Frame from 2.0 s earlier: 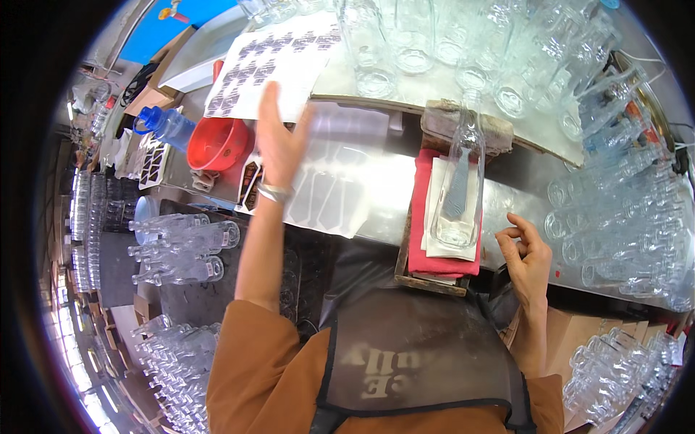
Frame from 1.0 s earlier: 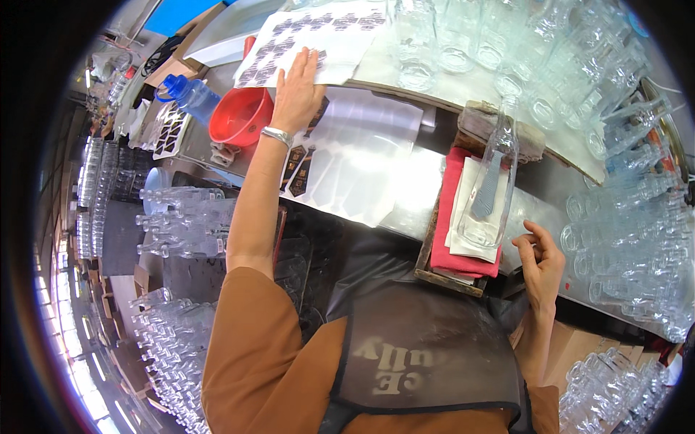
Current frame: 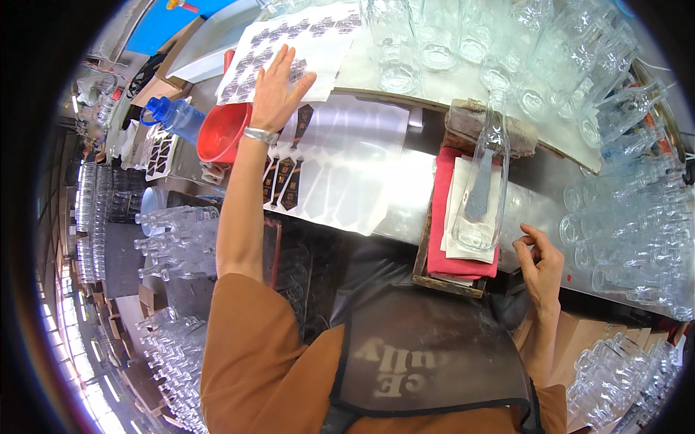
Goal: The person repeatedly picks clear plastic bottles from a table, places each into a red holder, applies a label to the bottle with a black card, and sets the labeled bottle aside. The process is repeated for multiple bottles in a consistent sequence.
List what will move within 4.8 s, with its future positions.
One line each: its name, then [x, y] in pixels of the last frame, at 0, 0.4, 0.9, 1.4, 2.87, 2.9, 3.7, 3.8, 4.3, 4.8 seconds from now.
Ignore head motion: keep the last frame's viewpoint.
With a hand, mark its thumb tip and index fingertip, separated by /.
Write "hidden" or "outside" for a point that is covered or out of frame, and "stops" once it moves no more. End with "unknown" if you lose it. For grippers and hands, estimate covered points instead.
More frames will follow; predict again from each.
black squeegee card: [516, 284] hidden hidden hidden [499, 251] [499, 251] [525, 206] [524, 206] [511, 195] [511, 171]
clear barcode label: [295, 71] [288, 77] [280, 83] hidden [497, 204] [497, 204] [503, 210] [503, 210] [504, 210] [499, 209]
left hand: [312, 77]/[292, 50] [285, 92]/[286, 83] [268, 93]/[265, 89] [472, 166]/[486, 151] [475, 207]/[485, 168] [475, 207]/[485, 169] [476, 210]/[487, 172] [476, 210]/[486, 172] [476, 209]/[487, 170] [477, 210]/[472, 147]
right hand: [520, 245]/[523, 228] [515, 246]/[519, 228] [488, 264]/[508, 218] [477, 249]/[494, 218] [491, 202]/[496, 178] [491, 202]/[496, 178] [537, 195]/[530, 179] [536, 194]/[529, 178] [517, 192]/[515, 171] [513, 166]/[513, 138]

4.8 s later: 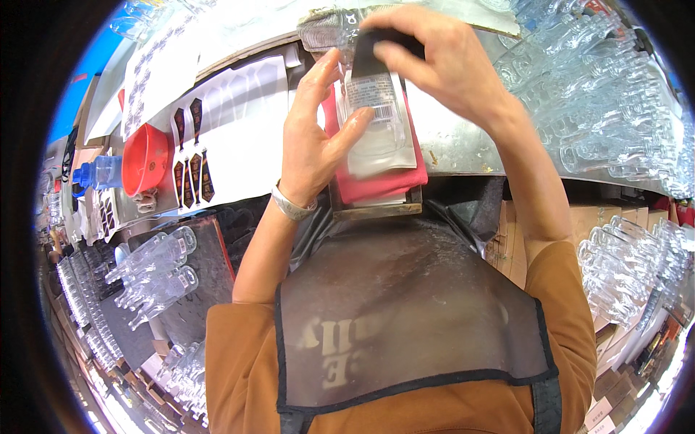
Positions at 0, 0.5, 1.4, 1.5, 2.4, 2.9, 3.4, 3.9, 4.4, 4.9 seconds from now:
clear glass bottle: [370, 98] [373, 101] [360, 92] [360, 95] [371, 88] [374, 91] [363, 84] [338, 127] [169, 285] [177, 277]
black squeegee card: [377, 52] [326, 81] [373, 168] [404, 49] [338, 164] [383, 51] [385, 120] [456, 138] [434, 97] [415, 101]
clear barcode label: [371, 98] [382, 107] [361, 98] [359, 97] [371, 83] [377, 94] [368, 91] [332, 167] hidden hidden
left hand: [370, 115]/[335, 53] [392, 161]/[312, 81] [368, 164]/[312, 88] [367, 165]/[314, 91] [389, 164]/[307, 88] [375, 162]/[300, 91] [355, 3]/outside [275, 61]/[252, 36] [137, 285]/[130, 285] [150, 279]/[138, 286]
right hand: [376, 46]/[362, 18] [338, 58]/[344, 51] [390, 139]/[375, 122] [411, 64]/[406, 48] [362, 149]/[352, 140] [380, 60]/[372, 40] [403, 127]/[398, 107] [468, 141]/[463, 126] [452, 90]/[443, 77] [425, 96]/[414, 81]

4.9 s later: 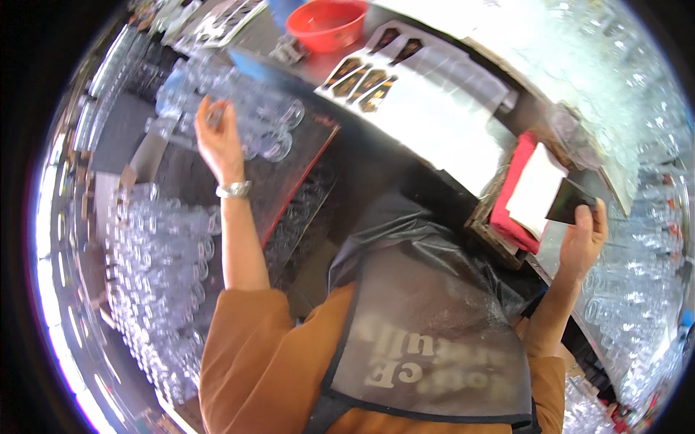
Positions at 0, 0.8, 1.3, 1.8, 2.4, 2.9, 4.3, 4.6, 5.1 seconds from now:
clear glass bottle: hidden [518, 20] [547, 174] [537, 173] [542, 184] [542, 184] [533, 177] stops
black squeegee card: [570, 203] [572, 234] [549, 254] [532, 256] [542, 287] [541, 289] [552, 240] stops
black tie-shaped label: [377, 95] [377, 95] [377, 95] [377, 95] [377, 95] [374, 106] [559, 178] stops
left hand: [230, 105]/[208, 98] [541, 56]/[505, 6] [557, 204]/[547, 165] [547, 201]/[547, 149] [404, 130]/[384, 91] [363, 123]/[365, 117] [549, 186]/[573, 159] [558, 176]/[578, 149] [553, 178]/[576, 155]
right hand: [578, 206]/[579, 192] [580, 235]/[588, 217] [557, 214]/[577, 190] [544, 213]/[564, 191] [574, 240]/[569, 226] [563, 242]/[569, 224] [553, 196]/[564, 177] stops

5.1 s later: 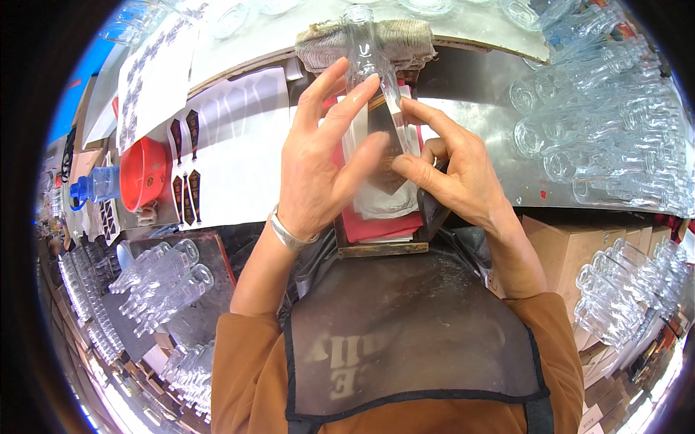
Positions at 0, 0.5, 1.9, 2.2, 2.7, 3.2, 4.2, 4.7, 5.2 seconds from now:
black squeegee card: [434, 208] [434, 209] [435, 216] [453, 182] [397, 44] [431, 153] [441, 126] [447, 140] [448, 189]
black tie-shaped label: [384, 132] [385, 138] [385, 147] [387, 147] [387, 145] stops
left hand: [377, 139]/[377, 80] [378, 140]/[378, 83] [378, 161]/[344, 98] [380, 161]/[345, 100] [383, 162]/[343, 101] [321, 91]/[338, 84] [345, 70]/[378, 83] [337, 61]/[376, 77] [366, 66]/[379, 86]
right hand: [394, 166]/[406, 107] [395, 163]/[406, 102] [399, 162]/[403, 121] [436, 112]/[421, 108] [408, 42]/[385, 12] [467, 125]/[430, 112] [373, 57]/[398, 95] [390, 63]/[398, 101] [402, 118]/[400, 108]

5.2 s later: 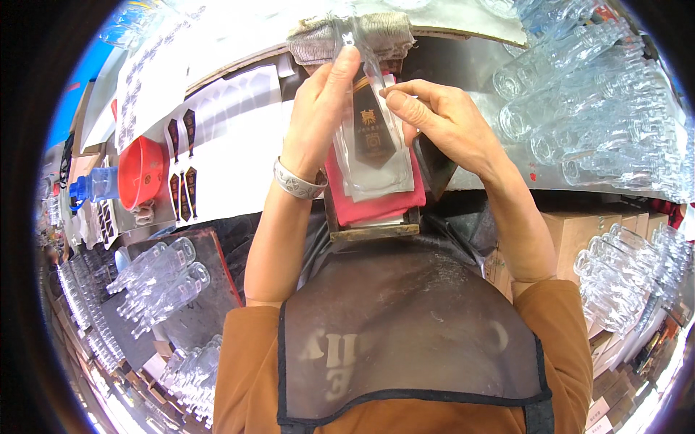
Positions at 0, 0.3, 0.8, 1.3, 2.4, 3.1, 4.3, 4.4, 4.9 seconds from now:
clear glass bottle: [368, 119] [369, 120] [369, 119] [371, 119] [368, 123] [373, 121] [371, 117] [369, 119] [366, 105]
black squeegee card: [434, 168] [447, 150] [415, 70] [411, 39] hidden [415, 133] [399, 33] [380, 178] [446, 211]
left hand: [351, 56]/[365, 76] [360, 62]/[359, 79] [343, 62]/[360, 74] [345, 61]/[367, 69] [293, 105]/[296, 84] [368, 186]/[320, 103] [379, 186]/[310, 109] [377, 184]/[316, 113] [376, 177]/[310, 104]
right hand: [385, 100]/[385, 95] [429, 84]/[408, 99] [422, 64]/[418, 35] [418, 40]/[412, 10] [369, 86]/[350, 68] [424, 140]/[406, 128] [405, 50]/[395, 26] [406, 172]/[384, 160] [416, 142]/[398, 142]

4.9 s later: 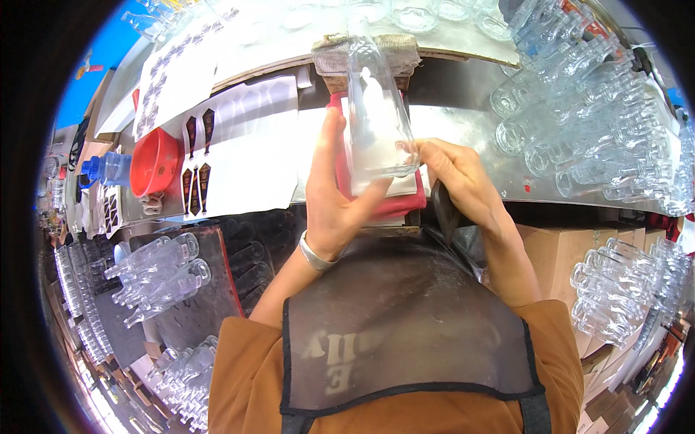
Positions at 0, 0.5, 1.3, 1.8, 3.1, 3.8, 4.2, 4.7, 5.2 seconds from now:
clear glass bottle: [377, 114] [381, 124] [395, 115] [385, 121] [376, 117] [375, 127] stops
black squeegee card: [445, 212] [428, 220] [457, 199] hidden [422, 190] [416, 197] [416, 189] [450, 154] [433, 133]
black tie-shaped label: [379, 125] [379, 126] [392, 120] [384, 119] hidden hidden hidden hidden hidden
clear barcode label: hidden hidden [164, 107] [214, 93] [376, 114] [377, 128] [376, 126] [380, 127] [381, 127]
left hand: [383, 177]/[329, 107] [389, 190]/[352, 128] [181, 114]/[157, 108] [206, 90]/[208, 89] [368, 131]/[367, 91] [363, 139]/[364, 101] [370, 141]/[368, 103] stops
right hand: [420, 147]/[403, 149] [411, 176]/[413, 147] [443, 156]/[443, 134] [402, 183]/[412, 136] [397, 131]/[399, 112] [393, 140]/[396, 119] [389, 135]/[390, 119] [450, 105]/[427, 113] [442, 122]/[433, 104]

